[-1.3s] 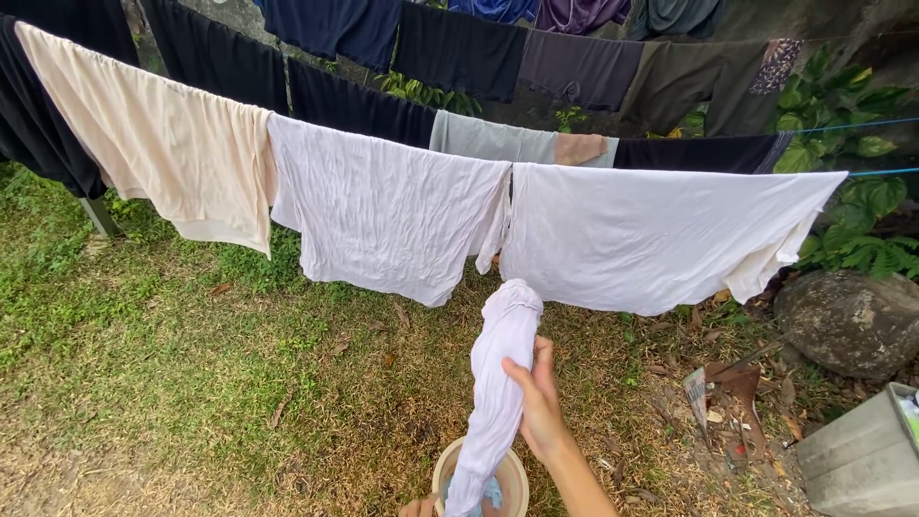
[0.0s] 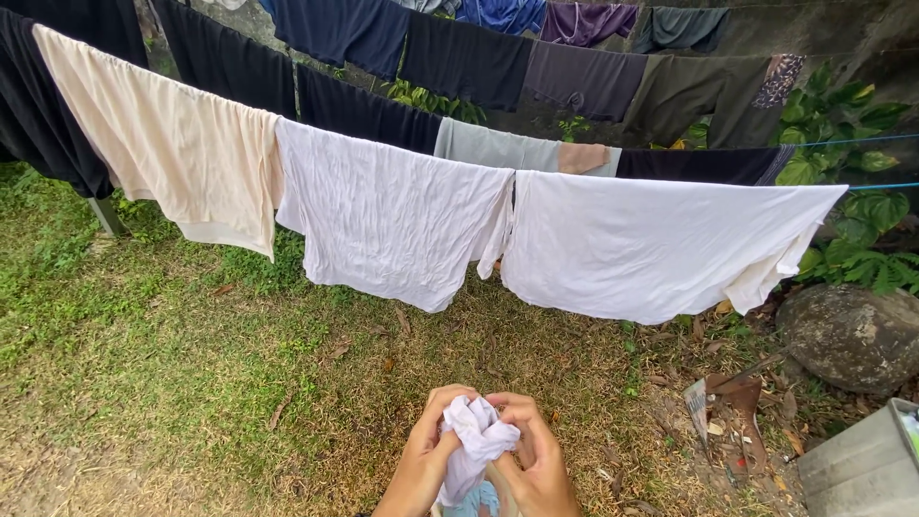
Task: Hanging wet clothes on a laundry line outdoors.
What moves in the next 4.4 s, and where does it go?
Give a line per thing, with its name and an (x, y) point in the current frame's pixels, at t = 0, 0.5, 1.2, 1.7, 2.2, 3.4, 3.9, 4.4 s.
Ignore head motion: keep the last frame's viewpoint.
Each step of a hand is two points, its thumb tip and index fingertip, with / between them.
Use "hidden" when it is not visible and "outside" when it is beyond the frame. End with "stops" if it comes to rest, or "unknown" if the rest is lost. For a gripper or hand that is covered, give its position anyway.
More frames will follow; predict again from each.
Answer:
white T-shirt: (474, 438) (477, 441) (468, 458) (467, 441) (483, 451) (803, 386) outside outside
left hand: (466, 428)/(475, 395) (448, 422)/(434, 409) (407, 417)/(414, 389) (454, 419)/(463, 428) (357, 386)/(365, 384) (586, 261)/(565, 259) outside outside/(886, 58)
right hand: (490, 446)/(495, 421) (519, 436)/(532, 428) (504, 442)/(522, 432) (483, 445)/(477, 435) (614, 431)/(610, 421) outside unknown

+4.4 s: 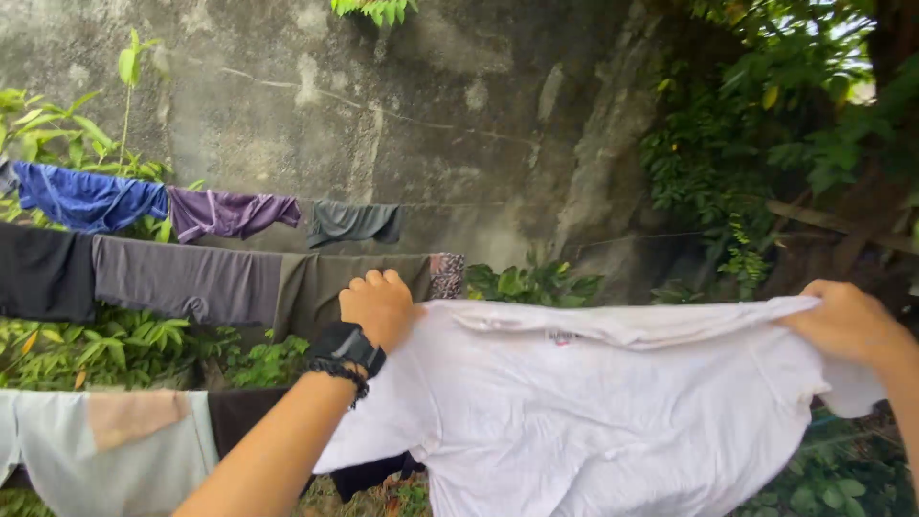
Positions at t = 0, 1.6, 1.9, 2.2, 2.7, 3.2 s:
white T-shirt: (596, 409) outside hidden hidden hidden hidden

